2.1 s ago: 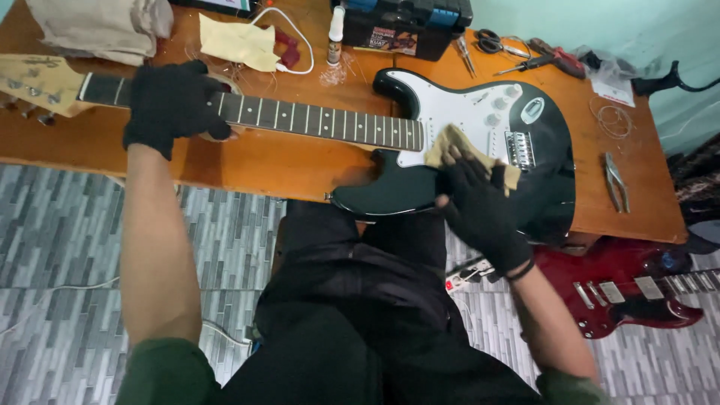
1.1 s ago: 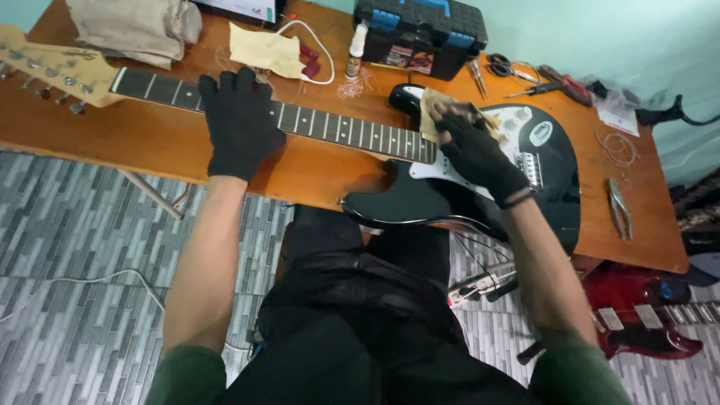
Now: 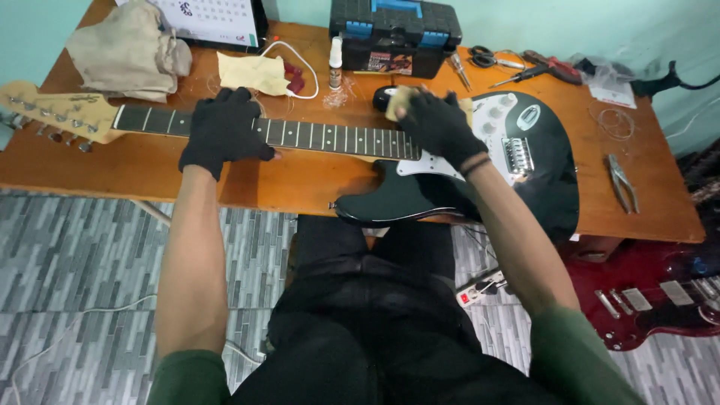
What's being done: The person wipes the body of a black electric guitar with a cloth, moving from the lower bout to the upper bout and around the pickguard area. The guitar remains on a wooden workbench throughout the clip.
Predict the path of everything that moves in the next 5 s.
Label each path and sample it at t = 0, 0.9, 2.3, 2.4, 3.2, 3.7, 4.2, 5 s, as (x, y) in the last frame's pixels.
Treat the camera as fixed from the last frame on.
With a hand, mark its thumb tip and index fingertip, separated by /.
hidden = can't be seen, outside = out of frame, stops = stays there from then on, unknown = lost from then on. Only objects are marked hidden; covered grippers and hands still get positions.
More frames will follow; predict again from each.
tan polishing cloth: (414, 104) (474, 142) (429, 108) (439, 111) (441, 158) (429, 155) (445, 185) (430, 138)
right hand: (399, 112)/(409, 103) (442, 175)/(452, 167) (411, 133)/(425, 93) (400, 167)/(418, 123) (466, 194)/(458, 185) (430, 211)/(418, 169) (449, 229)/(443, 204) (426, 139)/(453, 95)

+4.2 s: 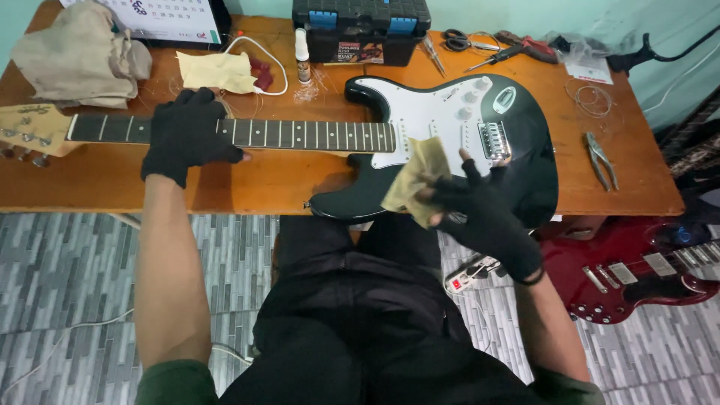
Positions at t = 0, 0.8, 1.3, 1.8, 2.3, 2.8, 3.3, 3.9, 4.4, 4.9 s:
tan polishing cloth: (419, 178) (400, 130) (464, 166) (449, 158) (446, 123) (441, 168) (425, 85) (415, 136) (408, 130) (404, 86)
left hand: (243, 159)/(223, 123) (244, 158)/(222, 123) (243, 159)/(222, 120) (244, 158)/(227, 120) (246, 158)/(223, 120) (242, 159)/(221, 121) (244, 159)/(222, 122) (242, 156)/(222, 122) (240, 145)/(226, 117) (240, 140)/(227, 119)
right hand: (425, 222)/(418, 197) (397, 132)/(419, 85) (448, 203)/(471, 167) (437, 205)/(424, 179) (416, 157)/(431, 119) (421, 243)/(448, 178) (389, 124)/(404, 85) (398, 190)/(407, 138) (386, 184)/(399, 140) (381, 120)/(394, 86)

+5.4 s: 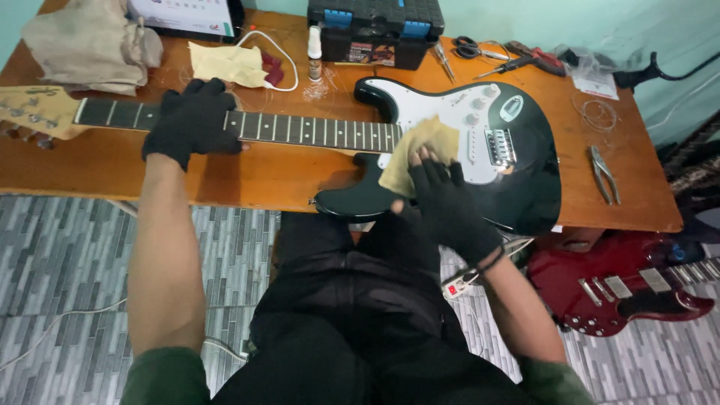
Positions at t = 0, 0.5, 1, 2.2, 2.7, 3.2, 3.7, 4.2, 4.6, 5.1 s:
tan polishing cloth: (419, 151) (413, 102) (413, 119) (473, 105) (468, 129) (455, 120) (462, 99) (453, 110) (473, 77) (425, 95)
left hand: (244, 133)/(236, 115) (244, 145)/(240, 112) stops
right hand: (388, 208)/(411, 153) (389, 150)/(403, 113) (384, 160)/(404, 124) (446, 125)/(484, 89) (448, 179)/(476, 120) (402, 189)/(446, 112) (406, 112)/(430, 73) (400, 141)/(439, 112) (421, 87)/(462, 63) (401, 128)/(423, 82)

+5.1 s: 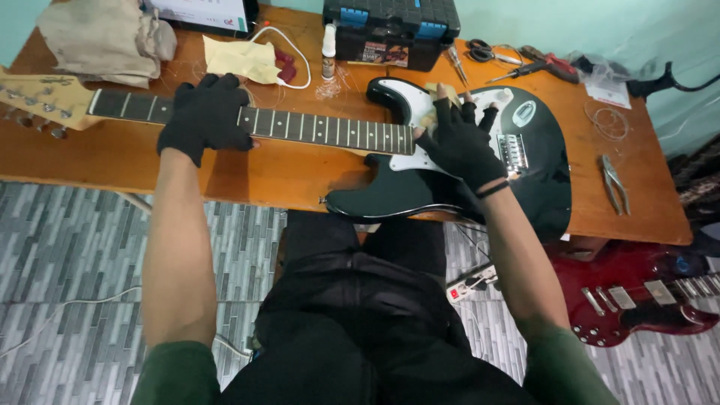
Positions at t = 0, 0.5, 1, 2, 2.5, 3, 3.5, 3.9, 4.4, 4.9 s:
tan polishing cloth: (442, 98) (478, 183) (357, 197) (541, 166) (358, 189) (545, 122) (457, 133) stops
pale yellow cloth: (242, 60) (242, 60) (242, 60) (242, 60) (242, 60) (242, 60) (242, 60) (242, 60) (245, 58) (289, 54)
right hand: (416, 130)/(440, 85) (442, 228)/(468, 185) (349, 267)/(347, 200) (496, 197)/(538, 163) (356, 253)/(353, 194) (542, 124)/(564, 101) (472, 146)/(463, 122) (291, 71)/(295, 71) (277, 72)/(287, 71) (312, 13)/(329, 30)

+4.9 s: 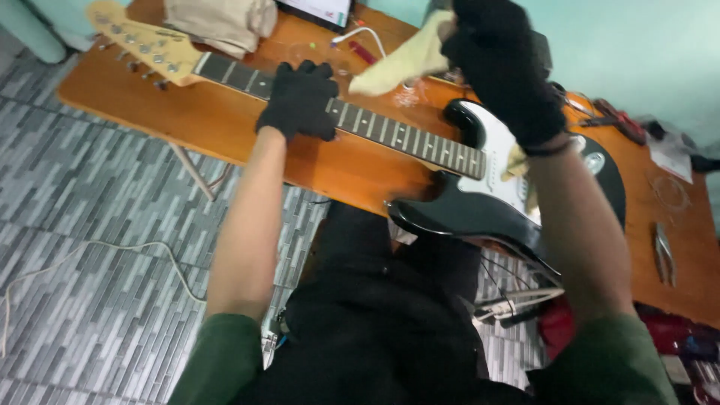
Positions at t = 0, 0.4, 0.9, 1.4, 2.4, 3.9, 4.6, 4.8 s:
pale yellow cloth: (407, 61) (495, 208) (560, 319) (442, 180) (470, 194) (427, 214) (444, 211) (469, 215)
right hand: (443, 28)/(457, 47) (489, 178)/(496, 165) (477, 203)/(478, 192) (469, 172)/(468, 145) (472, 253)/(474, 204) (395, 262)/(401, 195) (414, 262)/(439, 207) (439, 262)/(458, 214)

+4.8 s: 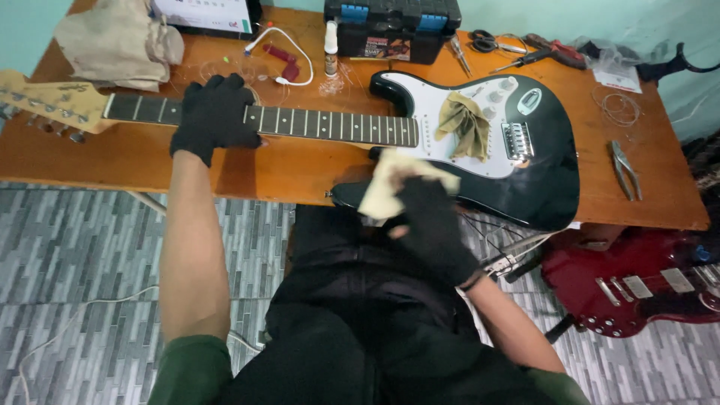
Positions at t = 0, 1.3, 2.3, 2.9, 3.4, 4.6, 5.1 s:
pale yellow cloth: (403, 183) (406, 175) (356, 185) (393, 189) (437, 190) (357, 190) (440, 173)
right hand: (387, 236)/(395, 185) (375, 222)/(390, 179) (346, 258)/(352, 188) (385, 242)/(404, 190) (423, 229)/(448, 184) (345, 246)/(356, 185) (417, 199)/(451, 170)

